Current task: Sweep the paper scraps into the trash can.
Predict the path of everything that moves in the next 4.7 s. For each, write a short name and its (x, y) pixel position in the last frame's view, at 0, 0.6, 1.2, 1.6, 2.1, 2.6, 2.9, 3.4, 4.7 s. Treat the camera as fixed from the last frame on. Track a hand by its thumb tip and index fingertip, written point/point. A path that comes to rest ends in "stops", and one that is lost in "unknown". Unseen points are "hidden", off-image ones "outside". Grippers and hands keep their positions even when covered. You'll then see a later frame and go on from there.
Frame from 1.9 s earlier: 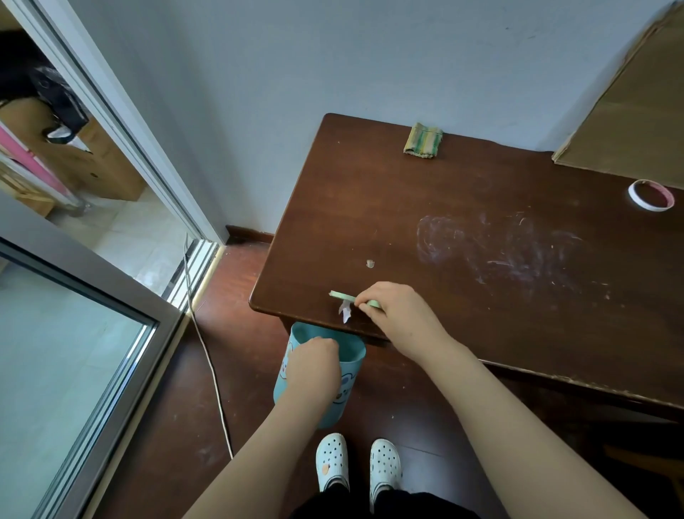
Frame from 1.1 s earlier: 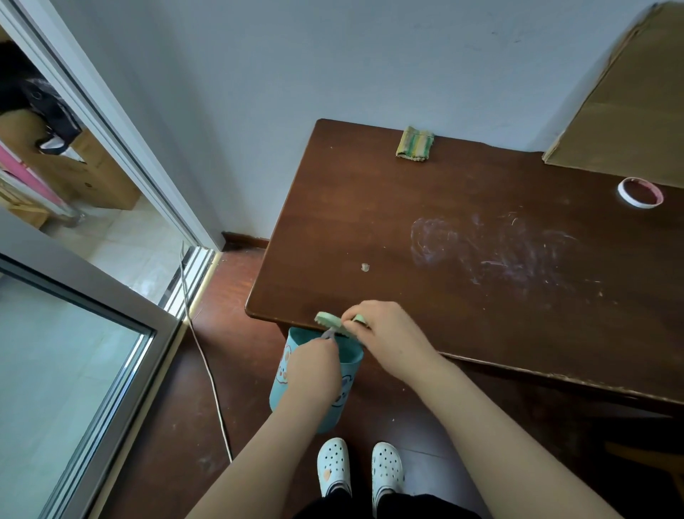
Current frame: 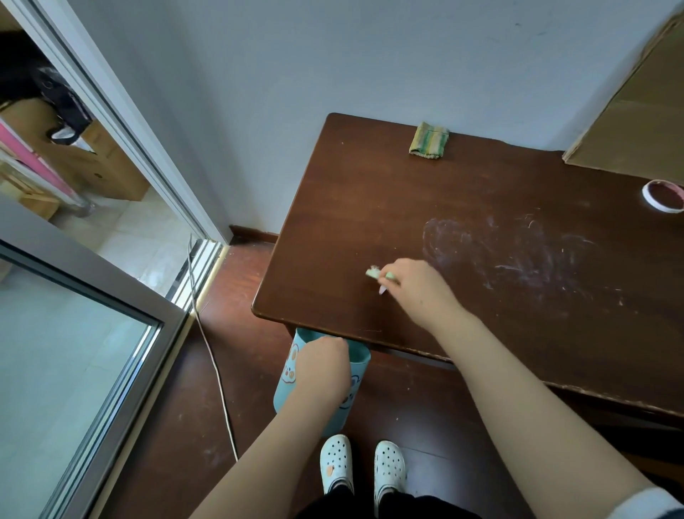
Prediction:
small green hand brush: (379, 275) (392, 290) (362, 290) (417, 287) (404, 286) (379, 274) (394, 285) (384, 291) (325, 260)
torn white paper scrap: (383, 289) (364, 298) (363, 300) (394, 280) (384, 274) (359, 263) (369, 282) (359, 287) (326, 249)
right hand: (381, 271)/(381, 282) (406, 263)/(396, 269) (370, 285)/(364, 290) (447, 276)/(437, 276) (440, 283)/(428, 279) (413, 269)/(403, 267) (430, 264)/(419, 267) (416, 269)/(406, 273) (334, 268)/(328, 268)

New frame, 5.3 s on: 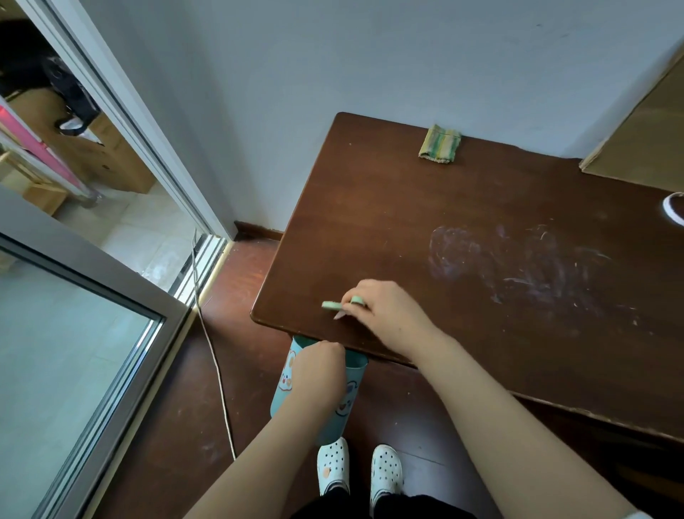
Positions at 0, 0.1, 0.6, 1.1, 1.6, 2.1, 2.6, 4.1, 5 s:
teal cartoon trash can: (318, 387) (318, 387) (321, 389) (321, 390) (321, 391) (318, 389) (321, 407) (405, 185) (383, 114)
small green hand brush: (341, 305) (335, 332) (429, 265) (367, 317) (391, 286) (346, 349) (365, 333) (475, 146) (432, 68)
torn white paper scrap: (340, 315) (341, 316) (349, 320) (357, 325) hidden hidden hidden hidden hidden
left hand: (339, 371)/(334, 358) (336, 368)/(332, 357) (343, 377)/(338, 364) (338, 383)/(335, 372) (333, 382)/(333, 372) (328, 387)/(326, 374) (334, 383)/(328, 388) (418, 179)/(412, 182) (390, 117)/(383, 118)
right hand: (343, 300)/(338, 302) (335, 316)/(332, 322) (437, 271)/(434, 262) (372, 303)/(365, 308) (396, 294)/(390, 288) (349, 339)/(342, 343) (389, 283)/(376, 311) (538, 138)/(518, 134) (429, 86)/(428, 76)

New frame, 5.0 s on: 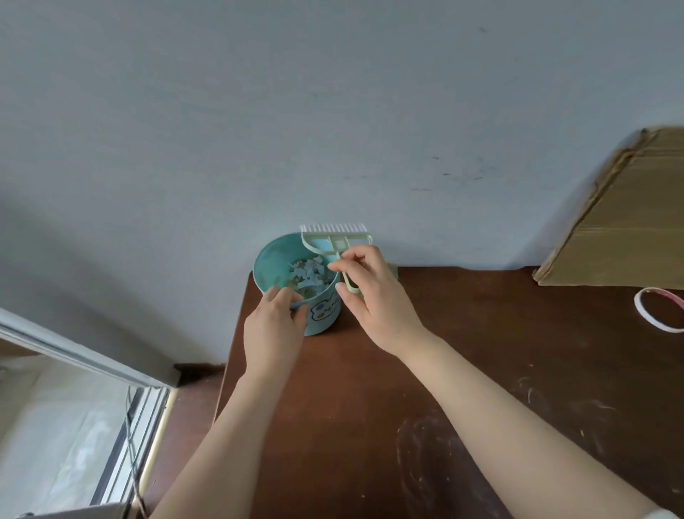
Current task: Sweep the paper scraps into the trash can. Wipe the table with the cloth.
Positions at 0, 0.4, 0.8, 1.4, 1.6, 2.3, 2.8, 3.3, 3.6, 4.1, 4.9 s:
small green hand brush: (339, 245) (328, 246) (323, 247) stops
folded green and tan cloth: (391, 272) (391, 272) (391, 272) (391, 272) (377, 287) (365, 382) (404, 442) (560, 478) (623, 484) (627, 456) outside
left hand: (304, 304)/(296, 307) (305, 302)/(298, 290) (307, 310)/(302, 286) (311, 356)/(310, 349) (315, 378)/(315, 368) (367, 402)/(353, 351) (397, 450)/(393, 452) (569, 489)/(567, 486) (634, 499)/(633, 490) (628, 459)/(624, 461) (683, 346)/(678, 315)
right hand: (339, 282)/(335, 266) (321, 286)/(320, 267) (308, 298)/(311, 267) (369, 316)/(372, 289) (371, 308)/(371, 290) (375, 366)/(370, 376) (420, 441)/(400, 412) (568, 485)/(544, 451) (629, 484)/(611, 453) (623, 449)/(613, 422) outside

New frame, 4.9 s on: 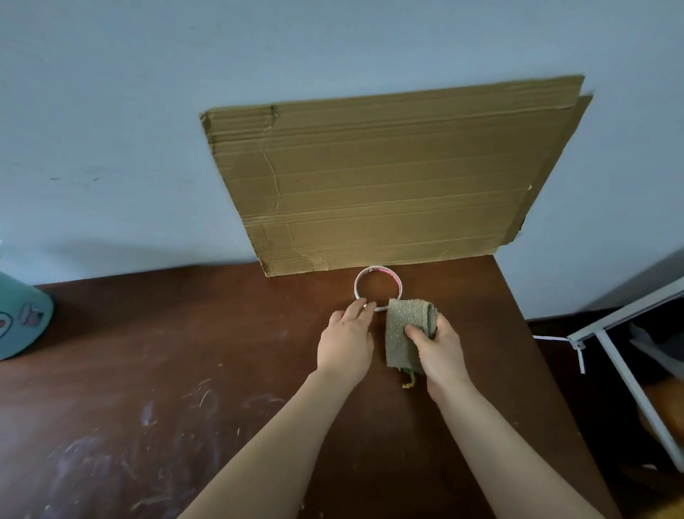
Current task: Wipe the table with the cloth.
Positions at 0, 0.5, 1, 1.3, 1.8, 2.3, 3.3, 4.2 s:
folded green and tan cloth: (409, 334) (408, 336) (381, 342) (362, 346) (339, 303) (331, 302) (320, 276) (299, 285)
white and pink tape ring: (378, 288) (360, 312) (317, 389) (313, 409) stops
flattened brown cardboard: (390, 177) (390, 177) (390, 177) (390, 177) (390, 177) (384, 173) (363, 148) (355, 160)
left hand: (366, 327)/(373, 295) (366, 323)/(364, 320) (328, 405)/(330, 398) (331, 407)/(317, 402) (280, 262)/(261, 255) (280, 256)/(276, 248) (246, 227)/(249, 220) (246, 241)/(249, 235)
right hand: (407, 323)/(410, 309) (404, 326)/(407, 310) (381, 334)/(379, 321) (360, 336)/(359, 322) (339, 296)/(339, 291) (327, 292)/(340, 300) (285, 300)/(298, 268) (267, 315)/(274, 280)

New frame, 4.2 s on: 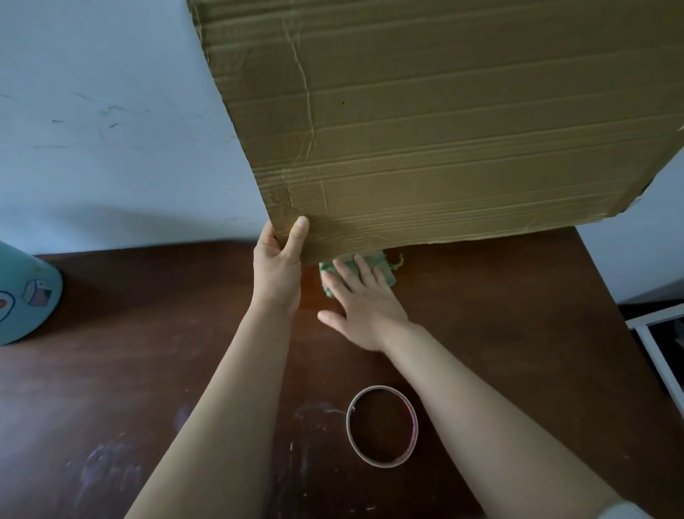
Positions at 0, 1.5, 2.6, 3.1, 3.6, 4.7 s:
folded green and tan cloth: (357, 272) (513, 270) (544, 288) (485, 309) (415, 314) (357, 308)
flattened brown cardboard: (447, 118) (479, 133) (517, 134) (508, 143) (490, 141) (496, 151)
left hand: (303, 217)/(304, 208) (342, 236)/(339, 227) (370, 239)/(371, 227) (355, 237)/(357, 230) (341, 232)/(341, 228) (358, 402)/(355, 391)
right hand: (319, 306)/(324, 264) (470, 286)/(481, 253) (499, 303)/(505, 269) (445, 341)/(446, 297) (380, 358)/(378, 310) (327, 337)/(322, 310)

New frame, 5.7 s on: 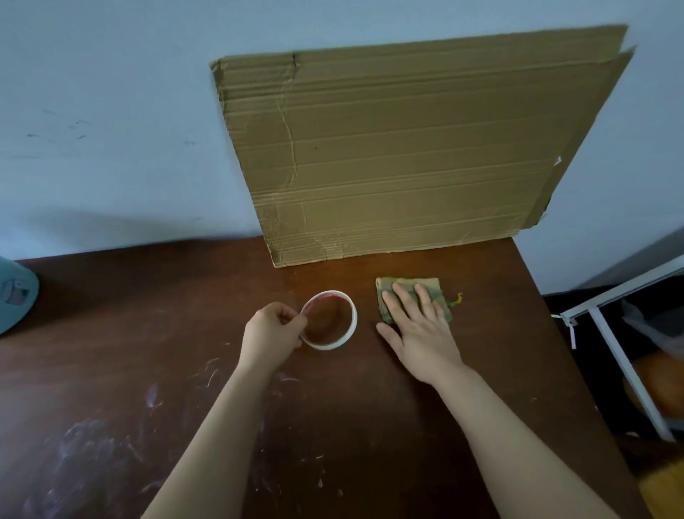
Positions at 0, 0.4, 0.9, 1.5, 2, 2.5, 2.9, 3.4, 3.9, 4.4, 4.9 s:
folded green and tan cloth: (413, 300) (430, 331) (429, 311) (458, 310) (490, 283) (516, 276) (532, 348) (496, 376) (437, 384) (389, 361) (347, 356)
white and pink tape ring: (327, 320) (355, 279) (353, 292) stops
left hand: (300, 319)/(300, 323) (332, 282)/(331, 286) (363, 339)/(359, 332) (402, 367)/(391, 332) (445, 371)/(433, 333) (450, 364)/(433, 330) (453, 372)/(436, 331) (426, 418)/(411, 367) (392, 438)/(376, 385) (363, 426)/(345, 378) (314, 419)/(322, 381)
right hand: (378, 321)/(385, 287) (395, 357)/(397, 317) (393, 339)/(399, 298) (424, 337)/(427, 297) (451, 297)/(458, 268) (478, 286)/(487, 260) (500, 369)/(494, 329) (462, 412)/(459, 359) (398, 430)/(403, 371) (354, 407)/(357, 354) (320, 395)/(316, 352)

